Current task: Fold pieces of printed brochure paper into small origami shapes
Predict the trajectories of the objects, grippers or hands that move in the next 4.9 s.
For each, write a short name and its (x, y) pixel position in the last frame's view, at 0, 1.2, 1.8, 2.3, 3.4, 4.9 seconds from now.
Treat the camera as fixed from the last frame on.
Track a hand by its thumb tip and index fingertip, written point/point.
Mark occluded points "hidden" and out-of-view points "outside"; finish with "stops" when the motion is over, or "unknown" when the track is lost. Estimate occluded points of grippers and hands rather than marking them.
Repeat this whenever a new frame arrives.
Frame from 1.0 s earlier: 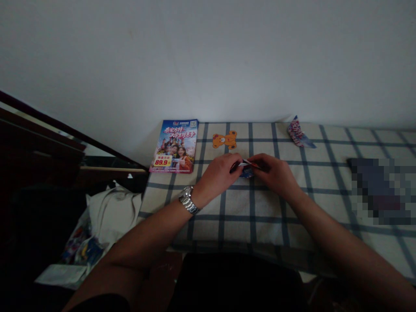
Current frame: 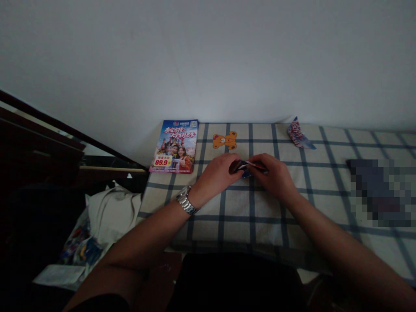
left hand: (242, 171)/(239, 169) (246, 178)/(252, 167) (243, 165)/(246, 154) (244, 165)/(243, 160) (247, 166)/(248, 161) (250, 167)/(248, 168)
right hand: (249, 167)/(248, 166) (254, 163)/(254, 165) (253, 167)/(255, 158) (254, 166)/(256, 162) (256, 166)/(255, 165) (253, 169)/(251, 168)

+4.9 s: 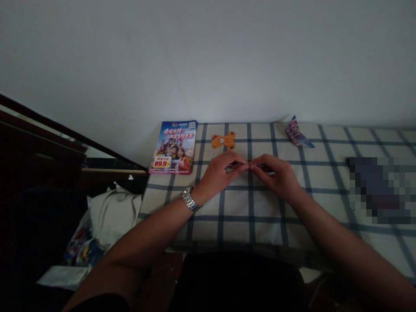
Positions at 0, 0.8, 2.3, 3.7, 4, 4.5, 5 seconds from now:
folded printed brochure paper: (249, 166) (248, 165) (249, 162) (248, 164) (248, 162) (248, 160) (250, 158)
left hand: (248, 167)/(246, 167) (243, 164)/(243, 166) (245, 164)/(244, 166) (243, 161)/(244, 160) (245, 164)/(246, 158) (242, 161)/(240, 153) (243, 162)/(243, 160)
right hand: (251, 168)/(250, 168) (253, 167)/(251, 166) (254, 167)/(250, 162) (251, 171)/(249, 155) (255, 162)/(253, 156) (253, 168)/(255, 153) (256, 165)/(260, 156)

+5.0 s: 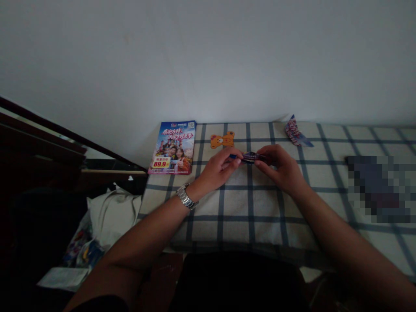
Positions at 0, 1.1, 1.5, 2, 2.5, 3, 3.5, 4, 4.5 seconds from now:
folded printed brochure paper: (249, 158) (246, 157) (246, 158) (246, 158) (246, 158) (244, 164) (247, 167) (245, 156) (248, 159)
left hand: (242, 162)/(242, 160) (239, 163)/(240, 153) (238, 163)/(240, 153) (243, 167)/(244, 155) (239, 162)/(241, 159) (239, 165)/(241, 161) (245, 174)/(248, 166) (244, 163)/(242, 158) (249, 167)/(249, 160)
right hand: (255, 165)/(260, 156) (261, 160)/(264, 149) (259, 161)/(262, 151) (260, 158)/(262, 153) (254, 166)/(256, 155) (255, 163)/(256, 159) (254, 162)/(256, 161) (259, 157)/(260, 151) (251, 165)/(253, 162)

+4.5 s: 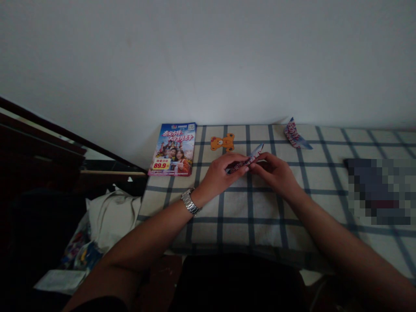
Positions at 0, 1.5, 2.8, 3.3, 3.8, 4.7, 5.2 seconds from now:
left hand: (248, 169)/(249, 162) (247, 168)/(249, 163) (242, 168)/(241, 172) (247, 174)/(247, 176) (245, 173)/(249, 163) (243, 167)/(242, 170) (246, 173)/(244, 176)
right hand: (250, 167)/(252, 164) (250, 167)/(256, 166) (251, 168)/(254, 173) (252, 167)/(258, 176) stops

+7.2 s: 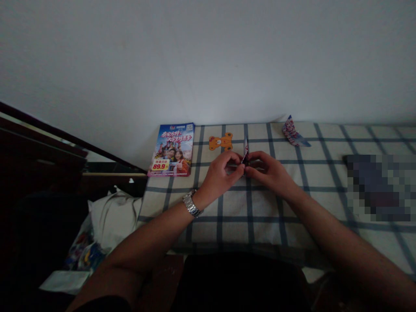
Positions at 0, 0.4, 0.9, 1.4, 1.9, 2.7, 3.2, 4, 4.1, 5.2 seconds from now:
folded printed brochure paper: (246, 155) (245, 157) (243, 158) (243, 159) (243, 161) (241, 163) (241, 162) (240, 164) (240, 164) (241, 161)
left hand: (244, 167)/(240, 166) (244, 168)/(241, 153) (243, 169)/(241, 153) (244, 167)/(237, 158) (242, 167)/(240, 166) (239, 166)/(239, 170) (239, 163)/(237, 168) (235, 161)/(237, 165) (234, 161)/(236, 165) (246, 167)/(234, 166)

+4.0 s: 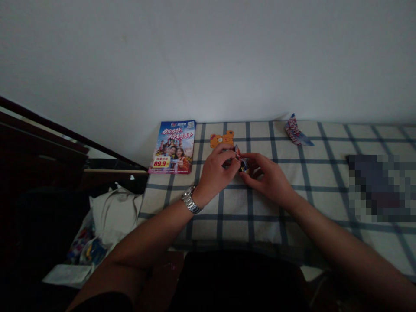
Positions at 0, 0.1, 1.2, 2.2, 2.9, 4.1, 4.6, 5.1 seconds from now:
folded printed brochure paper: (241, 162) (241, 162) (243, 159) (244, 162) (245, 170) (242, 165) (246, 161) (248, 159)
left hand: (236, 159)/(238, 163) (235, 159)/(237, 164) (247, 165)/(235, 165) (246, 169)/(238, 167) (247, 173)/(241, 171) (241, 162)/(240, 165) (244, 163)/(239, 162) (246, 163)/(241, 153)
right hand: (242, 175)/(240, 158) (242, 175)/(240, 158) (244, 170)/(245, 157) (248, 168)/(252, 168) (249, 170)/(255, 176) (246, 166)/(250, 166) (244, 171)/(248, 160) (244, 173)/(248, 165)

